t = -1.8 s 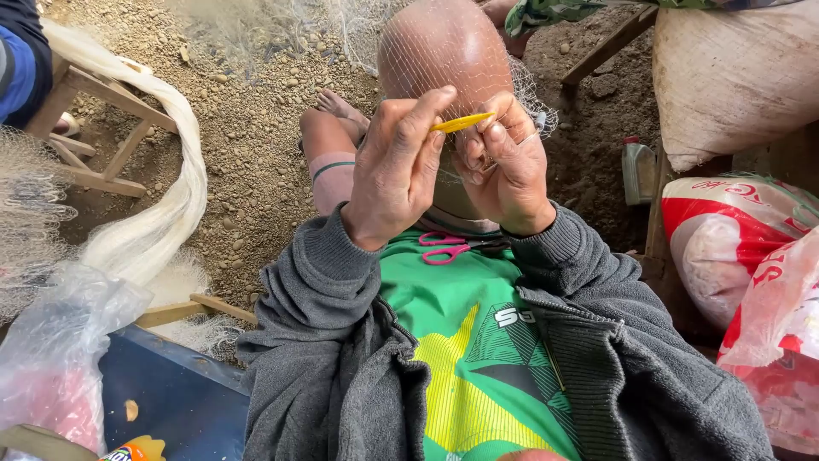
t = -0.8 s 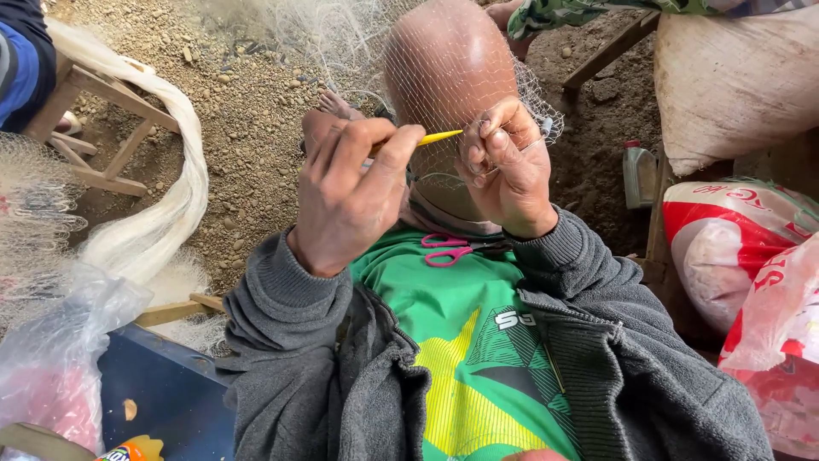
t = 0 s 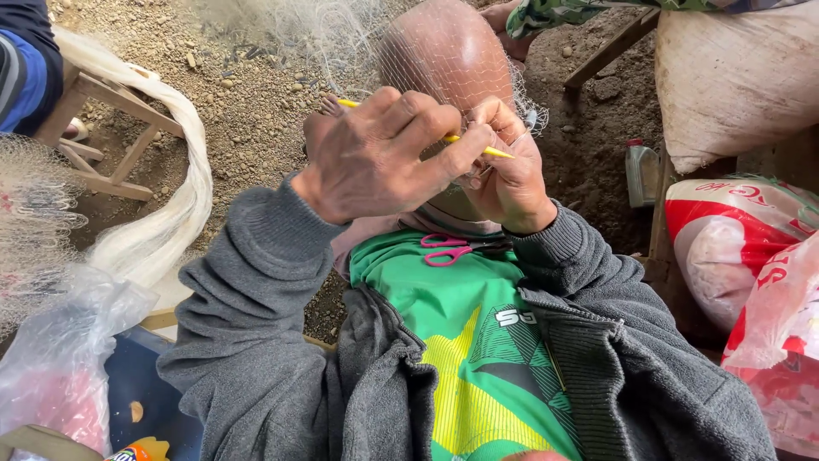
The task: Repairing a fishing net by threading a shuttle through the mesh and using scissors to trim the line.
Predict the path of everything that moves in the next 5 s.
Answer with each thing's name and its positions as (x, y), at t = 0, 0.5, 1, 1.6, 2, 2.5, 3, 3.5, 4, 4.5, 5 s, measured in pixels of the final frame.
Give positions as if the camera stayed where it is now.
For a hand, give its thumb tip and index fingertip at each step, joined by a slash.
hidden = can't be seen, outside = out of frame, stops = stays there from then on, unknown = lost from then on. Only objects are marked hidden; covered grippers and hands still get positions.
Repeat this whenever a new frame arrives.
yellow netting shuttle: (425, 129) (481, 210) (455, 250) (403, 224) (380, 190) (405, 172) (384, 212) (399, 230) (431, 253) (394, 311) (382, 245)
fine white fishing net: (450, 67) (445, 74) (443, 81) (444, 84) (447, 77) (446, 76) (448, 79) (442, 89) (441, 90) (447, 89) (447, 87)
left hand: (461, 134)/(489, 125) (507, 252)/(511, 245) (463, 280)/(478, 272) (409, 229)/(423, 218) (376, 198)/(396, 187) (463, 166)/(448, 117) (432, 187)/(437, 182) (446, 216)/(450, 207) (467, 221)/(477, 214) (444, 294)/(457, 271) (424, 239)/(442, 227)
right hand: (473, 135)/(481, 135) (478, 153)/(448, 124) (473, 158)/(454, 139) (465, 159)/(460, 153) (460, 154)/(467, 152) (456, 157)/(463, 153) (457, 161)/(454, 156) (441, 184)/(439, 170) (438, 192)/(444, 176) (445, 178)/(450, 170) (448, 175)/(454, 168)

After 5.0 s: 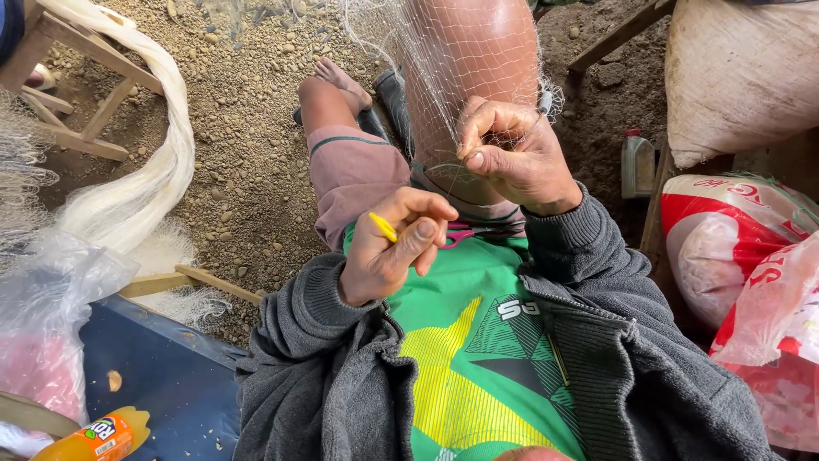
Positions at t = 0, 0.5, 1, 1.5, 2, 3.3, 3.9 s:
yellow netting shuttle: (385, 228) (368, 191) (384, 139) (397, 163) (406, 173) (400, 170) (348, 188)
left hand: (430, 224)/(448, 212) (413, 164)/(422, 149) (453, 134)/(444, 115) (455, 138)/(447, 122) (457, 137)/(452, 127) (449, 138)/(449, 135) (364, 192)/(394, 150)
right hand: (460, 157)/(465, 150) (459, 160)/(464, 152) (454, 160)/(460, 151) (455, 155)/(460, 147) (448, 170)/(460, 148) (471, 146)/(460, 147) (469, 150)/(477, 146)

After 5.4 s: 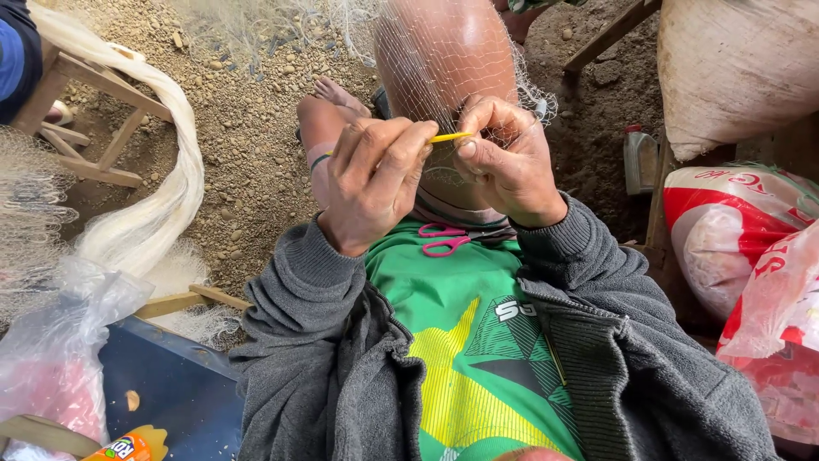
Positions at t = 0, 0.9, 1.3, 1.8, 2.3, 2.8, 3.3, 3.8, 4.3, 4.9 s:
yellow netting shuttle: (416, 142) (416, 137) (431, 133) (448, 144) (409, 172) (361, 174) (241, 120) (342, 154) (348, 156) (408, 217)
left hand: (428, 139)/(436, 124) (435, 133)/(436, 110) (442, 133)/(454, 102) (472, 153)/(480, 145) (423, 180)/(445, 174) (379, 178)/(393, 163) (213, 129)/(196, 109) (363, 151)/(379, 144) (400, 158)/(409, 146) (451, 233)/(460, 231)
right hand: (458, 146)/(465, 145) (457, 138)/(467, 135) (451, 137)/(462, 135) (451, 142)/(453, 138) (444, 151)/(450, 155) (443, 152)/(451, 153) (442, 152)/(450, 151) (446, 154)/(454, 153) (443, 155)/(451, 154) (444, 163)/(452, 163)

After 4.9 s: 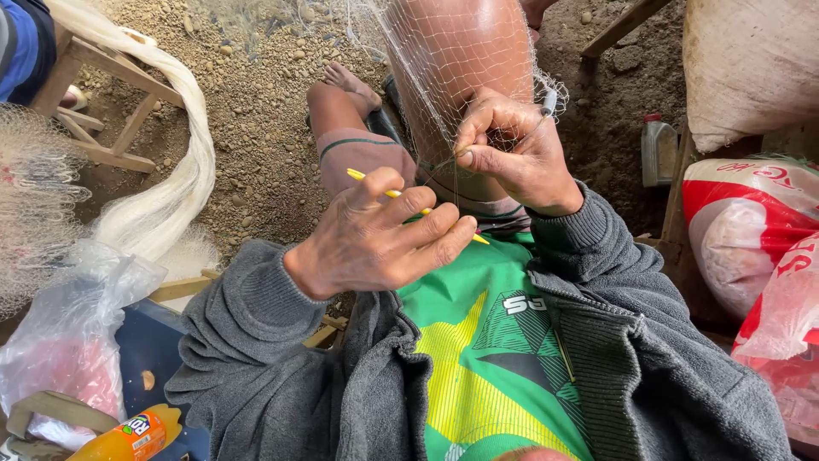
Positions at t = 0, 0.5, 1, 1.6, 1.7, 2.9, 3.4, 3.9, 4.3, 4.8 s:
yellow netting shuttle: (418, 207) (422, 242) (336, 249) (366, 267) (359, 277) (397, 162) (400, 161) (404, 154) (407, 152) (449, 143)
left hand: (462, 225)/(471, 223) (439, 270)/(448, 287) (340, 259)/(349, 241) (400, 255)/(415, 238) (400, 258)/(412, 242) (412, 158)/(421, 147) (419, 160)/(428, 148) (426, 153)/(437, 140) (430, 146)/(439, 138) (475, 177)/(484, 119)
right hand: (456, 153)/(464, 152) (458, 151)/(466, 151) (460, 148)/(468, 148) (455, 154)/(463, 157) (455, 157)/(457, 159) (463, 150)/(468, 141) (472, 146)/(475, 143) (478, 144)/(477, 142) (477, 145)/(478, 143) (463, 148)/(469, 145)

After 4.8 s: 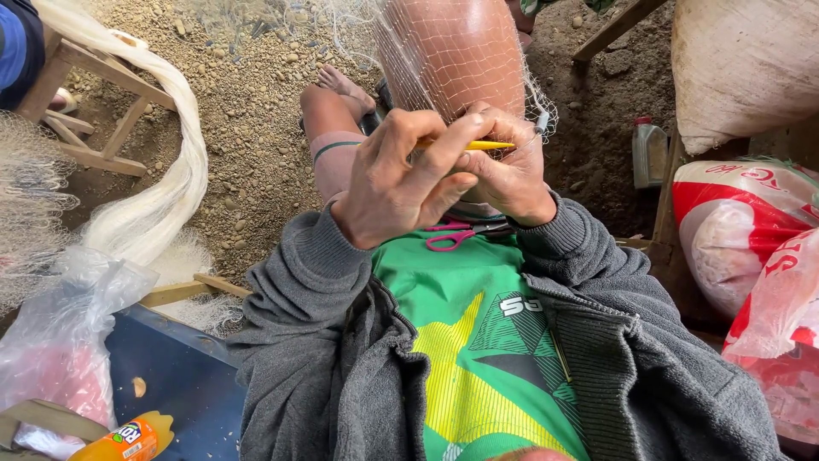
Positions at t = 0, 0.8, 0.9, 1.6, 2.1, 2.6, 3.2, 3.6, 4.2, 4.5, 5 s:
yellow netting shuttle: (442, 145) (359, 140) (347, 137) (407, 215) (399, 217) (338, 232) (383, 215) (411, 219) (419, 254) (428, 254) (433, 259)
fine white fishing net: (453, 61) (451, 70) (450, 69) (451, 73) stops
left hand: (468, 178)/(476, 121) (386, 145)/(402, 134) (373, 136)/(390, 130) (441, 237)/(452, 228) (435, 245)/(440, 242) (338, 230)/(346, 222) (416, 220)/(409, 171) (429, 216)/(433, 194) (438, 238)/(452, 235) (449, 249)/(466, 237) (454, 253)/(473, 244)
right hand: (456, 150)/(461, 148) (450, 154)/(454, 152) (451, 153)/(455, 151) (447, 162)/(451, 155) (439, 156)/(448, 162) (441, 158)/(452, 158) (441, 156)/(453, 158) (444, 156)/(456, 157) (441, 162)/(455, 162) (438, 172)/(451, 164) (435, 176)/(446, 168)

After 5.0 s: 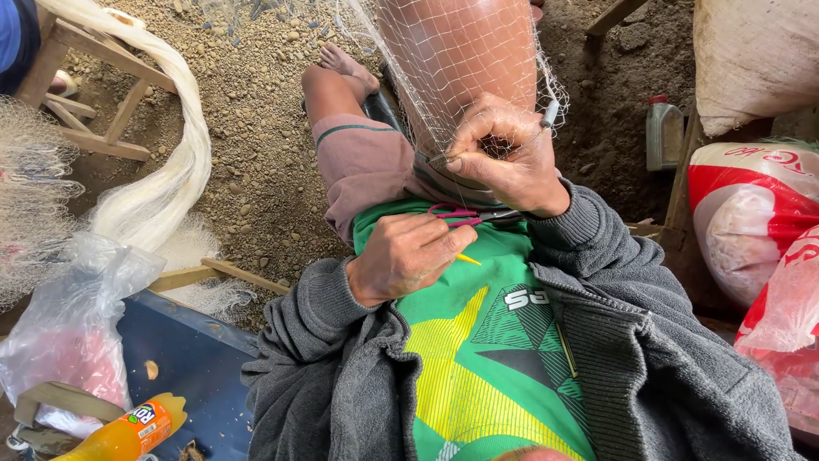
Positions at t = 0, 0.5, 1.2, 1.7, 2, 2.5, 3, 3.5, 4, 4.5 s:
yellow netting shuttle: (438, 248) (376, 200) (373, 141) (404, 128) (435, 150) (324, 260) (239, 214) (354, 102) (397, 124) (422, 155)
left hand: (460, 242)/(479, 234) (382, 202)/(398, 157) (415, 132)/(429, 133) (446, 143)/(464, 133) (483, 166)/(495, 159) (284, 316)/(287, 296) (260, 242)/(185, 253) (412, 126)/(423, 118) (423, 120)/(443, 118) (451, 174)/(462, 142)
right hand: (441, 162)/(452, 154) (492, 118)/(476, 122) (488, 118)/(475, 123) (485, 124)/(472, 133) (485, 129)/(471, 137) (483, 124)/(470, 131) (452, 169)/(463, 150) (474, 145)/(477, 141) stops

